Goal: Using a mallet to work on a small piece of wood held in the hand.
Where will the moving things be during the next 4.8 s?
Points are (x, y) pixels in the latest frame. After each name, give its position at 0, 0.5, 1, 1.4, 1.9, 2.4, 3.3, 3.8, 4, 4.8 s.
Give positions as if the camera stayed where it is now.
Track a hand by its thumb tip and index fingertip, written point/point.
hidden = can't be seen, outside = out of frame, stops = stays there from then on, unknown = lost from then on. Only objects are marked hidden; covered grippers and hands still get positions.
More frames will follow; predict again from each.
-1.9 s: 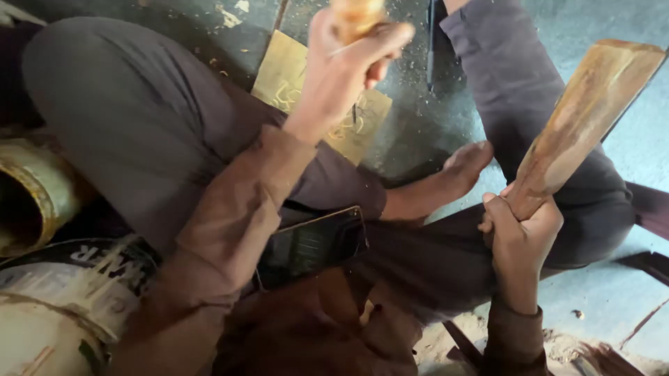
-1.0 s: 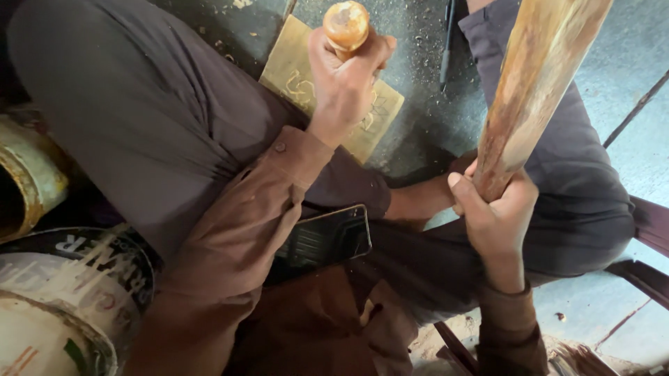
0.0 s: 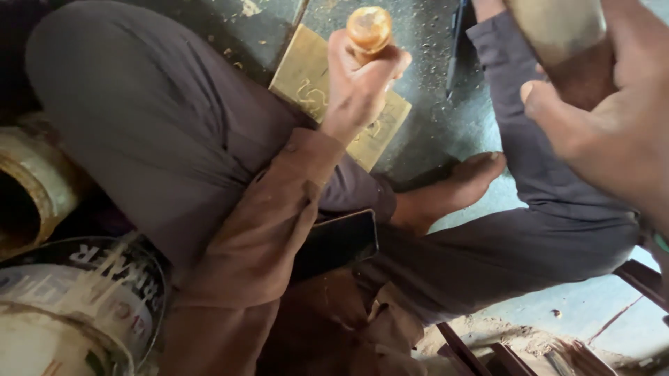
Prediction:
chisel with round wooden handle: (368, 50) (365, 47) (374, 47) (372, 51) (374, 58) (378, 60) (392, 52) (397, 63) (400, 71) (395, 66)
flat wooden mallet: (565, 37) (544, 21) (476, 25) (624, 37) (609, 38) (507, 34) (597, 39) (587, 37) (496, 49) (635, 79)
left hand: (398, 56)/(393, 66) (394, 53)/(392, 61) (403, 60)/(397, 66) (398, 55)/(394, 59) (400, 67)/(396, 73) (408, 69)/(398, 77) (415, 62)/(409, 68) (419, 73)/(414, 77) (423, 84)/(416, 87) (424, 81)/(412, 84)
right hand: (531, 91)/(550, 54) (568, 77)/(567, 26) (572, 66)/(571, 35) (569, 70)/(584, 88) (572, 65)/(583, 79) (561, 89)/(574, 60) (582, 71)/(594, 74) (609, 85)/(599, 56) (583, 87)/(585, 57) (573, 119)/(595, 130)

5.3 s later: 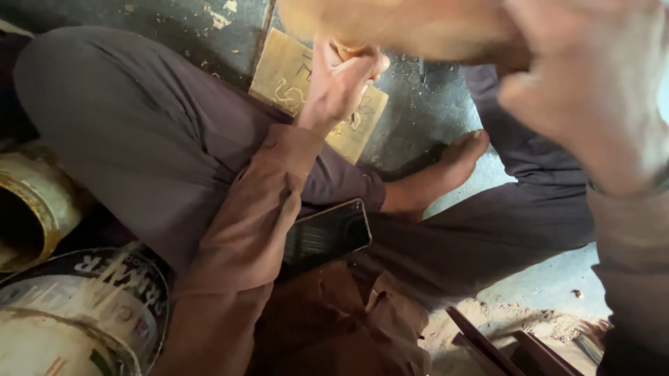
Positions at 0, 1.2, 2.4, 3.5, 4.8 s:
chisel with round wooden handle: (353, 52) (361, 56) (318, 67) (332, 64) (345, 66)
flat wooden mallet: (418, 23) (544, 9) (545, 86) (534, 67) (402, 52)
left hand: (376, 61)/(372, 69) (383, 65)/(377, 67) (355, 66)/(352, 53) (364, 53)/(350, 63) (380, 44)/(364, 57)
right hand: (495, 58)/(509, 35) (516, 44)/(526, 19) (482, 158)/(487, 153) (475, 144)/(486, 143) (397, 125)/(424, 115)

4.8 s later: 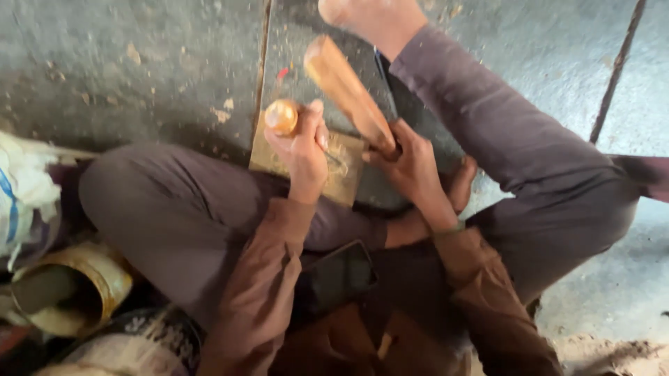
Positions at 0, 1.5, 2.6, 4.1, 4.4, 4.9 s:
chisel with round wooden handle: (294, 127) (299, 130) (296, 129) (308, 124) (301, 122) (283, 117)
flat wooden mallet: (353, 96) (371, 116) (367, 100) (358, 109) (342, 107) (366, 99)
small carved wooden board: (309, 159) (341, 144) (316, 138) (317, 140) (304, 137) (298, 133)
left hand: (316, 104)/(307, 116) (322, 110)/(314, 126) (319, 108)/(314, 123) (331, 105)/(327, 120) (324, 101)/(322, 118) (307, 95)/(304, 114)
right hand: (367, 155)/(390, 141) (380, 178)/(398, 163) (367, 164)/(384, 153) (359, 164)/(380, 150) (349, 159)/(370, 138) (360, 152)/(373, 145)

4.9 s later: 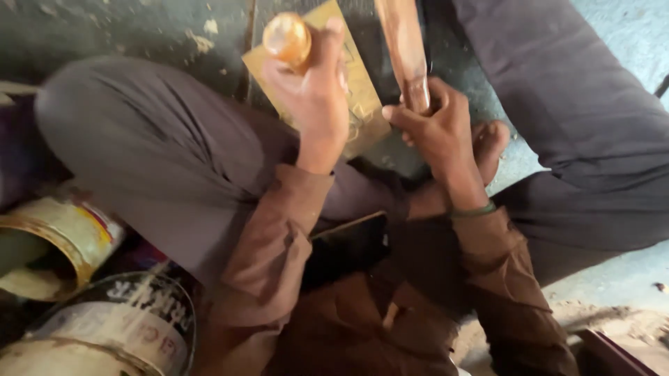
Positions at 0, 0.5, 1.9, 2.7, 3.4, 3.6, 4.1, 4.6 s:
chisel with round wooden handle: (298, 60) (297, 85) (328, 53) (313, 46) (293, 79) (311, 53) (435, 42) (465, 76)
flat wooden mallet: (403, 42) (362, 4) outside (512, 48) (496, 48) (492, 50) (521, 50) (561, 94)
small carved wooden board: (317, 84) (337, 95) (328, 145) stops
left hand: (332, 30)/(327, 57) (325, 42)/(319, 72) (372, 37)/(351, 45) (353, 27)/(349, 48) (321, 48)/(318, 59) (353, 28)/(347, 48) (456, 71)/(444, 29) (472, 114)/(456, 111)
right hand: (387, 112)/(402, 104) (380, 92)/(403, 74) (435, 90)/(458, 77) (458, 129)/(460, 130) (454, 130)/(454, 125) (452, 130)/(452, 131) (471, 133)/(474, 140) (496, 168)/(492, 156)

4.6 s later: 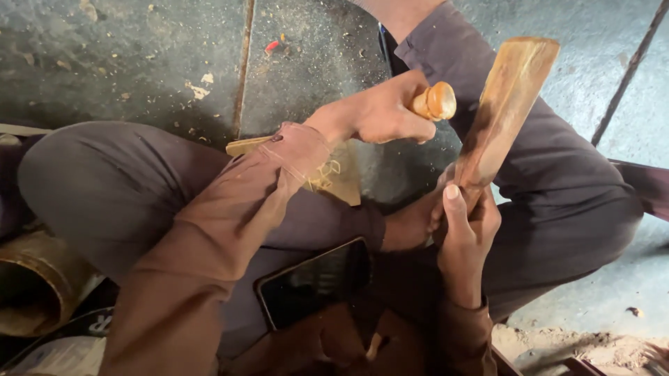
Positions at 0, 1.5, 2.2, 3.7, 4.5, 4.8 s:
chisel with round wooden handle: (420, 104) (418, 95) (418, 99) (430, 105) (415, 121) (415, 122)
flat wooden mallet: (502, 120) (496, 110) (496, 106) (513, 143) (479, 161) (483, 158)
left hand: (429, 137)/(415, 135) (437, 119)/(430, 111) (432, 123)/(428, 112) (439, 135)/(440, 95) (418, 151)/(408, 142) (417, 153)/(404, 144)
right hand: (452, 186)/(449, 176) (448, 176)/(441, 177) (447, 174)/(442, 176) (484, 223)/(479, 210) (480, 236)/(486, 221) (491, 239)/(482, 246)

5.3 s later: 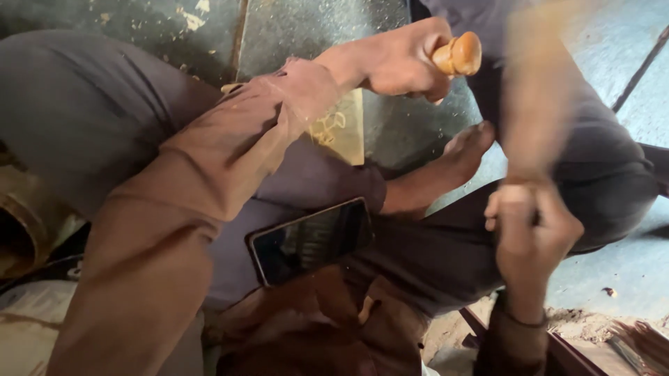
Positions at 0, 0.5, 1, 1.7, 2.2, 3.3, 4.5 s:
chisel with round wooden handle: (442, 60) (443, 66) (439, 55) (422, 46) (433, 17) (435, 36) (431, 30)
flat wooden mallet: (538, 94) (567, 96) (585, 102) (516, 81) (555, 102) (585, 130) (554, 88)
left hand: (438, 98)/(426, 90) (443, 105)/(431, 97) (437, 94)/(429, 89) (427, 84)/(417, 82) (444, 54)/(455, 28) (439, 74)/(430, 75) (444, 59)/(453, 32)
right hand: (533, 186)/(507, 193) (543, 188)/(518, 198) (535, 192)/(509, 197) (500, 178)/(491, 170) (508, 177)/(493, 162) (517, 175)/(514, 164) (517, 168)/(496, 159)

